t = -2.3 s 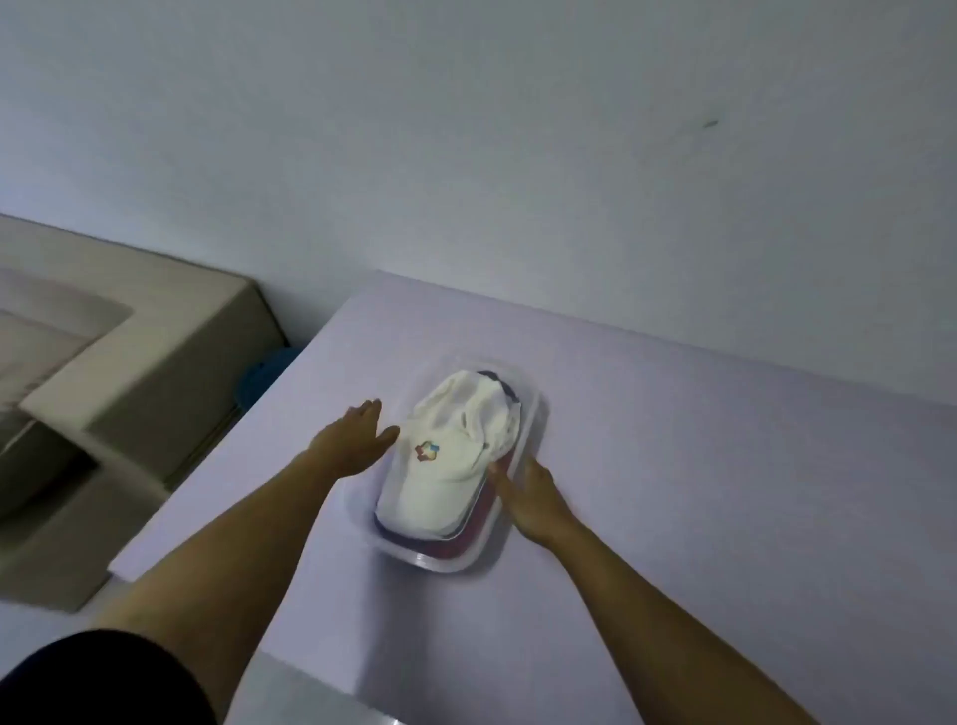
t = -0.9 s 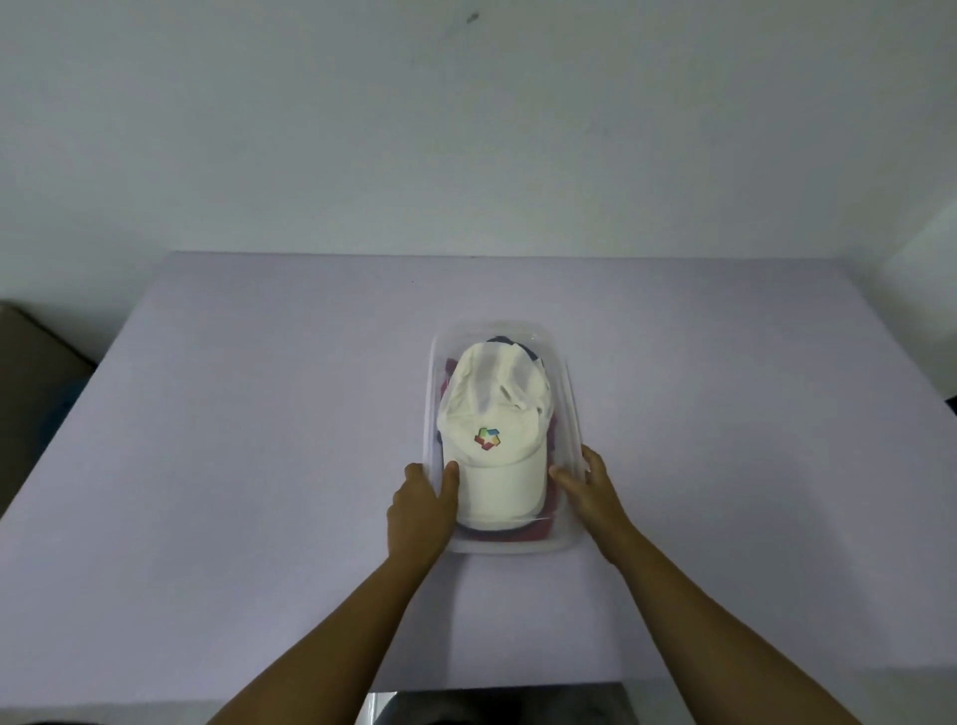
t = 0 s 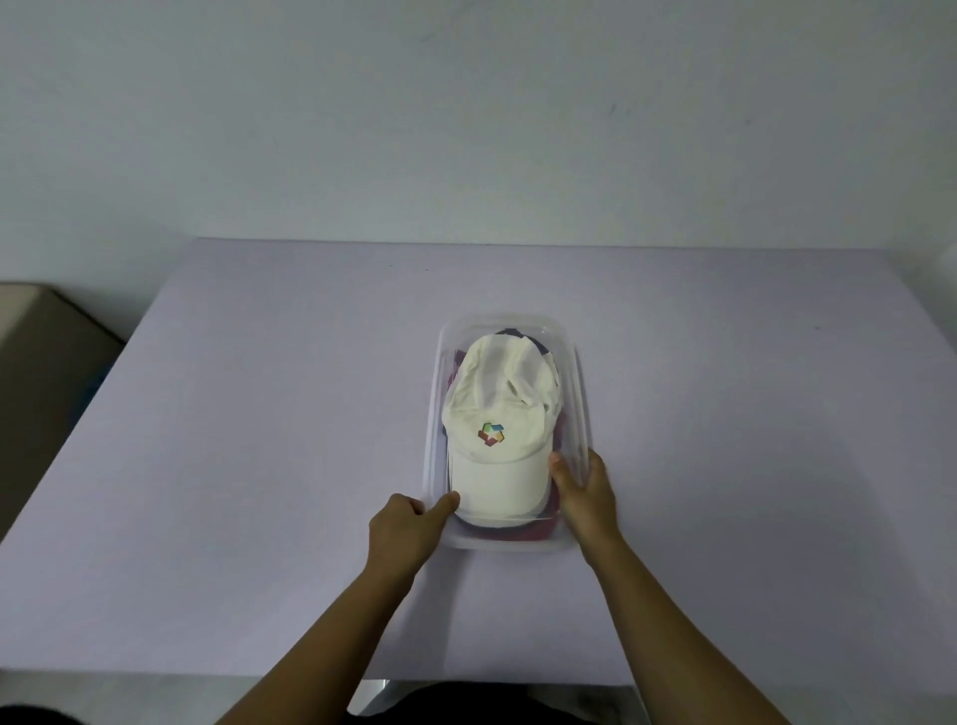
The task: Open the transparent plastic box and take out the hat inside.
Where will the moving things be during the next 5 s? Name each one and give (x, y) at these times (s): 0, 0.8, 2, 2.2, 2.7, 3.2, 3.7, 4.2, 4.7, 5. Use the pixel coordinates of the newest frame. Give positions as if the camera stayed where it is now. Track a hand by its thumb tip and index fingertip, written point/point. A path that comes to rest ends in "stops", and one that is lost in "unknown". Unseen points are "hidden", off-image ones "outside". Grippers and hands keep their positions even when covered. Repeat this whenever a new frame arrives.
transparent plastic lid: (505, 431) (499, 419) (366, 441) (370, 443) (362, 438) stops
white cap with black underlayer: (501, 429) (501, 429) (501, 429) (501, 429) (501, 429) (496, 404) (639, 323) (619, 323) (620, 310) (620, 310)
red cap with black patch: (535, 529) (535, 529) (535, 529) (535, 529) (535, 529) (535, 529) (535, 529) (535, 529) (535, 529) (504, 412)
left hand: (451, 488)/(428, 518) (467, 483)/(438, 487) (305, 496)/(297, 476) (303, 501)/(299, 501) (439, 421)/(412, 393) (438, 424)/(421, 395) stops
right hand: (553, 452)/(584, 445) (563, 452)/(580, 448) (568, 471)/(585, 430) (567, 474)/(583, 434) (504, 532)/(488, 437) (516, 474)/(497, 397) (677, 407)/(665, 343) (651, 385)/(631, 332) (518, 527)/(490, 449) (523, 512)/(485, 435)

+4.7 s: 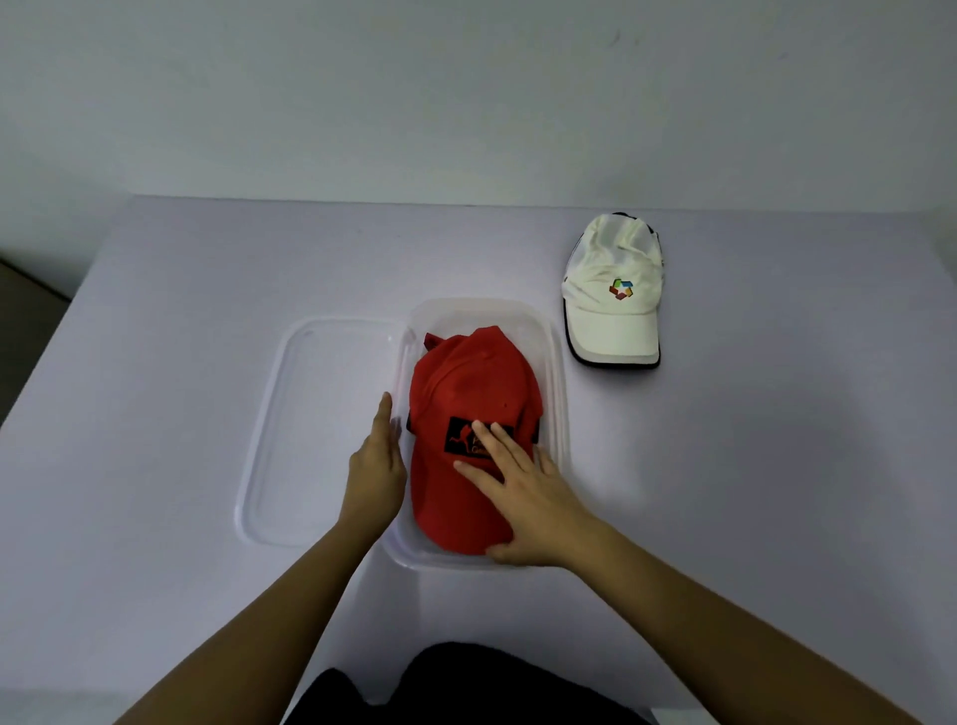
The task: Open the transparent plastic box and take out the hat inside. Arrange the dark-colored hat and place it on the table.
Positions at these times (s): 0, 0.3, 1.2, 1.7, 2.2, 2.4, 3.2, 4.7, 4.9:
red cap with black patch: (473, 437) (473, 426) (715, 409) (781, 456) (801, 444) (811, 445) stops
dark cap with maroon brim: hidden hidden (479, 453) (479, 453) (479, 453) (479, 453) (476, 446) (744, 532) (756, 529)
left hand: (398, 424)/(384, 392) (399, 424)/(384, 394) (652, 362)/(694, 371) (795, 454)/(760, 419) (781, 437)/(736, 394) (663, 411)/(617, 368) (443, 414)/(440, 399) (656, 411)/(664, 407) (645, 406)/(673, 414)
right hand: (487, 543)/(458, 456) (493, 526)/(453, 442) (760, 582)/(855, 455) (843, 537)/(884, 484) (837, 503)/(874, 451) (711, 472)/(736, 413) (492, 419)/(503, 364) (939, 497)/(831, 437) outside/(865, 430)

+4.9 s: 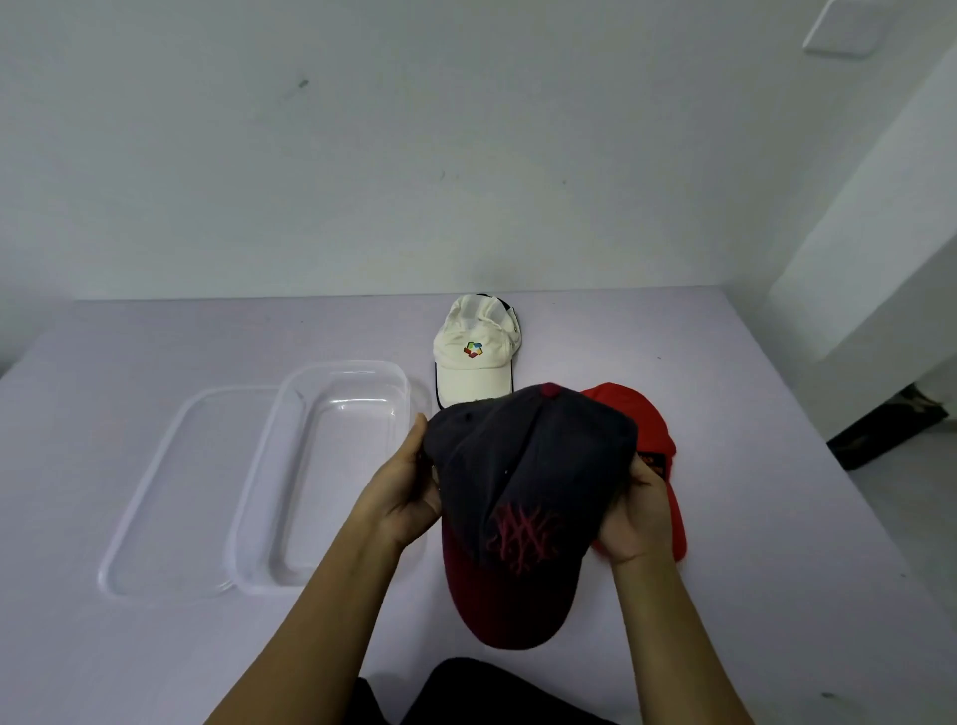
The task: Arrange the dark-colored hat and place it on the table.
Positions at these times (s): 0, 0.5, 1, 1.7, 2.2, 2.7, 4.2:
dark cap with maroon brim: (520, 508) (497, 481) (501, 478) (497, 430) (490, 435) (492, 420) (506, 409)
left hand: (426, 415)/(463, 425) (403, 434)/(435, 429) (427, 460)/(453, 460) (451, 446)/(470, 447) (437, 411)/(455, 421) (429, 404)/(454, 412) (456, 441)/(480, 434)
right hand: (617, 449)/(583, 419) (574, 460)/(539, 470) (569, 457)/(531, 482) (553, 436)/(531, 438) (552, 414)/(517, 443) (557, 413)/(520, 428) (562, 422)/(535, 430)

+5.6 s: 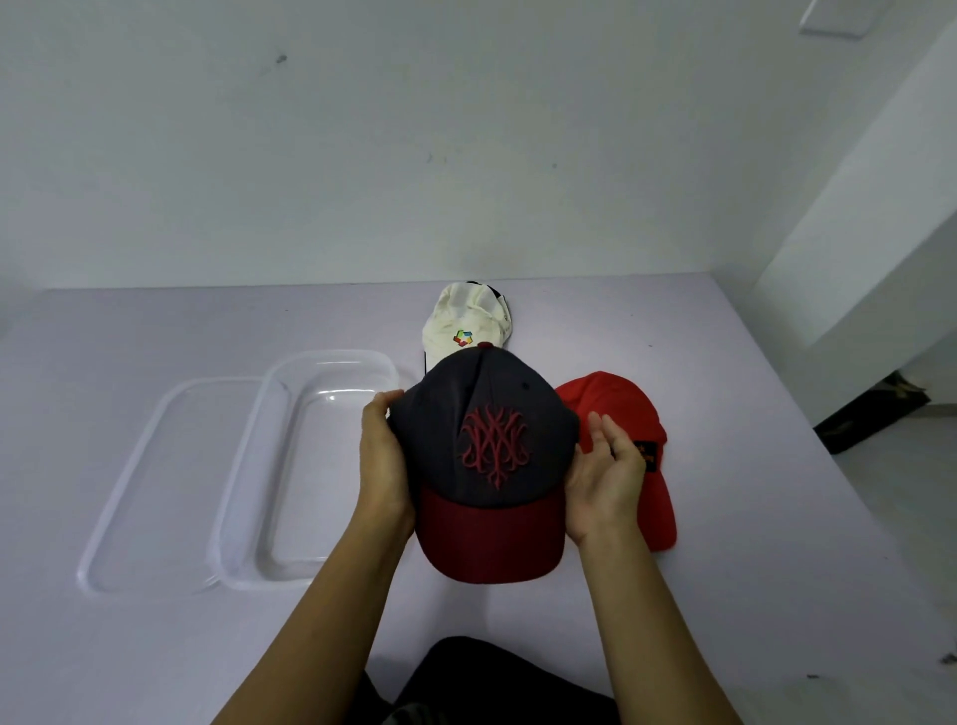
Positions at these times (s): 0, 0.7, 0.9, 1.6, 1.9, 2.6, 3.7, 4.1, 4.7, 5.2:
dark cap with maroon brim: (487, 460) (498, 480) (484, 478) (489, 508) (481, 500) (485, 502) (476, 512) (472, 516) (485, 522) (483, 520)
left hand: (402, 396)/(436, 396) (441, 424)/(459, 435) (437, 417)/(464, 419) (462, 410)/(475, 425) (461, 409)/(446, 415) (452, 370)/(451, 420) (476, 455)/(489, 440) (469, 457)/(479, 462) (486, 454)/(486, 468) (462, 424)/(449, 453)
right hand: (591, 418)/(569, 403) (545, 400)/(517, 409) (527, 408)/(501, 421) (533, 397)/(541, 427) (521, 397)/(521, 420) (506, 411)/(485, 405) (512, 421)/(490, 427) (516, 412)/(516, 442) (515, 434)/(511, 455) (511, 448)/(511, 463)

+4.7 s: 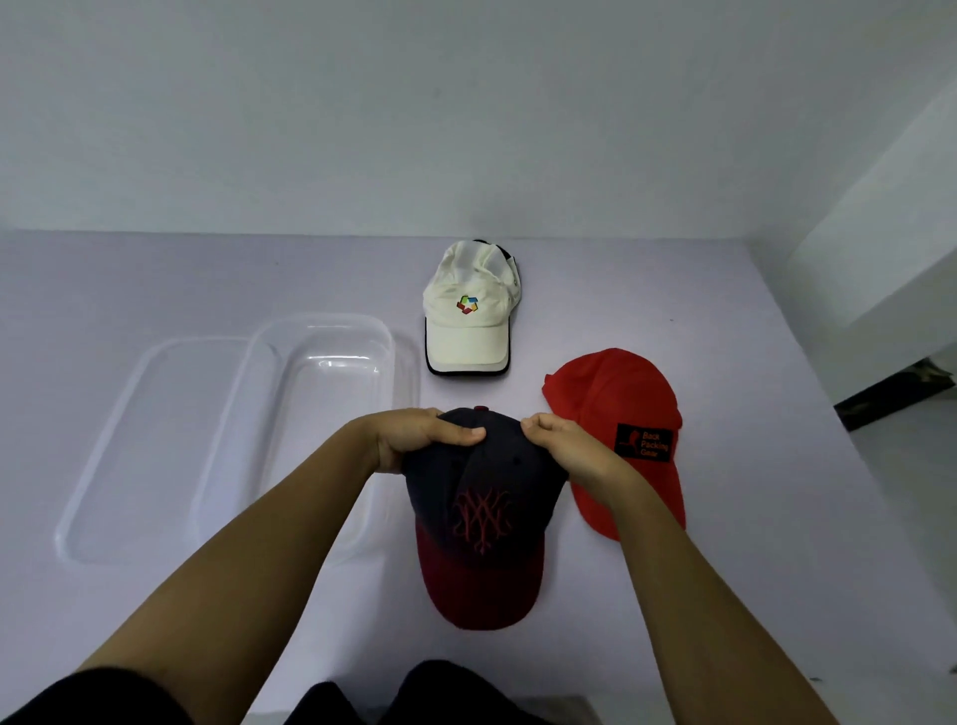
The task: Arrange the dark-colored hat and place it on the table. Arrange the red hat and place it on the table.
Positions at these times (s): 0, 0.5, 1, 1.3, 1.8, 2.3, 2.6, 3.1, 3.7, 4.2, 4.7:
red cap with black patch: (624, 438) (624, 438) (624, 438) (624, 438) (624, 438) (624, 438) (624, 438) (624, 438) (626, 439) (632, 462) (662, 443)
dark cap with maroon brim: (481, 513) (480, 504) (484, 491) (486, 481) (485, 473) stops
left hand: (486, 443)/(485, 455) (461, 401)/(446, 433) (441, 409)/(435, 418) (442, 382)/(447, 409) (462, 482)/(432, 445) (447, 452)/(412, 425) (448, 453)/(416, 422) (463, 519)/(431, 464) (624, 535)/(595, 464) (631, 546)/(601, 474) (694, 529)/(639, 451)
right hand: (519, 419)/(513, 443) (513, 428)/(512, 442) (506, 413)/(511, 427) (516, 391)/(517, 407) (495, 517)/(534, 455) (501, 481)/(552, 438) (518, 488)/(555, 441) (515, 536)/(537, 475) (655, 531)/(685, 479) (665, 535)/(693, 480) (696, 509)/(694, 474)

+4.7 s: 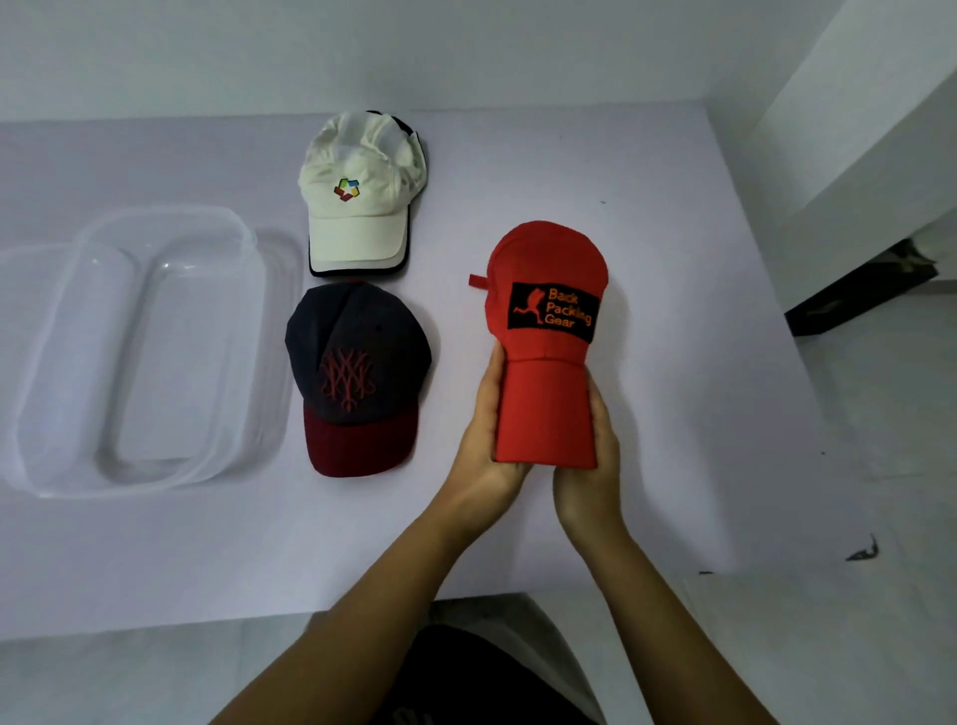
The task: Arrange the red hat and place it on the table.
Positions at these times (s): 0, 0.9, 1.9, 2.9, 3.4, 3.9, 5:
red cap with black patch: (546, 336) (543, 352) (521, 392) (527, 394) (525, 385) (515, 391) (522, 376)
left hand: (547, 426)/(501, 343) (449, 398)/(438, 317) (514, 280)/(529, 271) (479, 299)/(485, 320) (489, 294)/(487, 318) (504, 272)/(496, 310) (451, 316)/(470, 332)
right hand: (561, 405)/(570, 367) (583, 412)/(608, 342) (571, 328)/(536, 321) (567, 309)/(565, 336) (557, 285)/(546, 309) (544, 285)/(540, 318) (582, 308)/(569, 323)

